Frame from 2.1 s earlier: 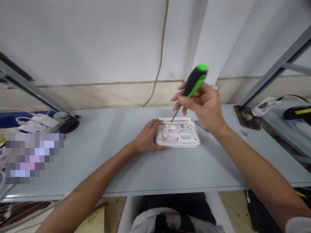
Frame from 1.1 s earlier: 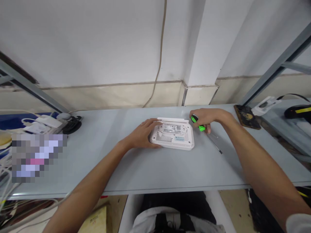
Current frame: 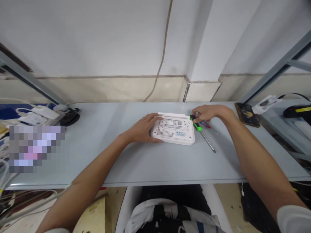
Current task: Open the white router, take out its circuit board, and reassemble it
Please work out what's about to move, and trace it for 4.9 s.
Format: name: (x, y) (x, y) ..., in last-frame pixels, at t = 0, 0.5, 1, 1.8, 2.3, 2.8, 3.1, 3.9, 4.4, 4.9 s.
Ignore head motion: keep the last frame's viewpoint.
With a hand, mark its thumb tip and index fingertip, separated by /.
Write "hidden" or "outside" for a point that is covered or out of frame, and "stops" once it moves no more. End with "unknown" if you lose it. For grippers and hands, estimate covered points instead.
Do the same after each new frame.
white router: (173, 129) (171, 129) (171, 127) (170, 125) stops
green and black screwdriver: (200, 129) (198, 131) (192, 131) (191, 131) stops
small blue and red screwdriver: (207, 126) (202, 132) (196, 135) (194, 136) (194, 136) (193, 137) (200, 131) (208, 130) (205, 132) (198, 130)
left hand: (160, 142)/(165, 119) (157, 136)/(159, 118) (163, 137)/(155, 129) (168, 138)/(154, 133) (165, 132)/(154, 132) (158, 126)/(150, 131) (157, 124)/(150, 129) (157, 124)/(152, 129) (158, 125)/(153, 131) (156, 121)/(150, 129)
right hand: (194, 124)/(196, 120) (192, 124)/(191, 118) (189, 123)/(190, 119) (186, 115)/(183, 115) (187, 115)/(183, 115) (187, 112)/(185, 117) (195, 106)/(186, 116) (195, 106)/(192, 115) (194, 106)/(195, 117) (193, 107)/(194, 117)

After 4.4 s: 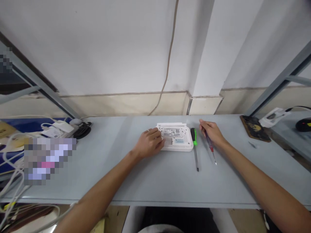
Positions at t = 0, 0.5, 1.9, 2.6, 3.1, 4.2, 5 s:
green and black screwdriver: (195, 144) (195, 144) (195, 143) (202, 142) (195, 140) (197, 141) (199, 139)
small blue and red screwdriver: (211, 148) (204, 145) (197, 140) stops
left hand: (164, 139)/(159, 145) (162, 136)/(156, 143) (164, 137)/(159, 144) (164, 135)/(165, 129) (164, 136)/(165, 128) (166, 137)/(167, 130) (168, 140)/(168, 129)
right hand: (198, 119)/(200, 130) (198, 121)/(200, 130) (191, 131)/(188, 126) (194, 134)/(187, 125) (193, 130)/(189, 127) (193, 129)/(188, 128) (196, 129)/(198, 122)

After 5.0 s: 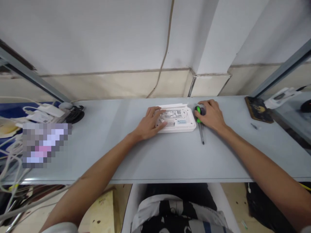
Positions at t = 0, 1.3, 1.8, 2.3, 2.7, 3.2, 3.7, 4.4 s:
green and black screwdriver: (199, 122) (212, 98) (215, 96) (215, 96) (215, 98) (213, 100) (216, 99) (211, 98)
right hand: (196, 111)/(198, 104) (220, 93)/(235, 85) (224, 92)/(237, 82) (225, 92)/(242, 80) (224, 95)/(245, 77) (222, 95)/(241, 81) (225, 94)/(246, 81) (218, 95)/(237, 82)

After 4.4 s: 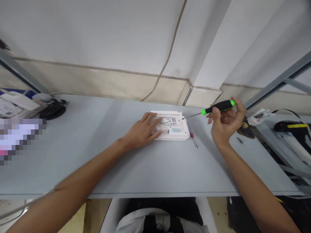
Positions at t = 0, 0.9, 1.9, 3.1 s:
white router: (169, 126) (171, 125) (170, 128) (177, 133)
green and black screwdriver: (207, 111) (190, 102) (190, 105) (200, 114)
left hand: (162, 131)/(163, 119) (163, 130)/(163, 119) (162, 133)/(164, 121) (178, 155)/(191, 156)
right hand: (214, 109)/(231, 100) (185, 80)/(191, 93) (183, 84)/(185, 92) (191, 94)/(187, 95)

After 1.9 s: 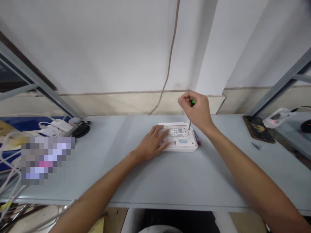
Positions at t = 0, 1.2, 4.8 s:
white router: (177, 137) (183, 142) (186, 142)
green and black screwdriver: (191, 115) (202, 122) (205, 124)
left hand: (170, 143)/(171, 131) (186, 164)/(200, 165) (197, 168)/(200, 172)
right hand: (180, 99)/(183, 105) (189, 106)/(186, 107) (127, 197)/(129, 198)

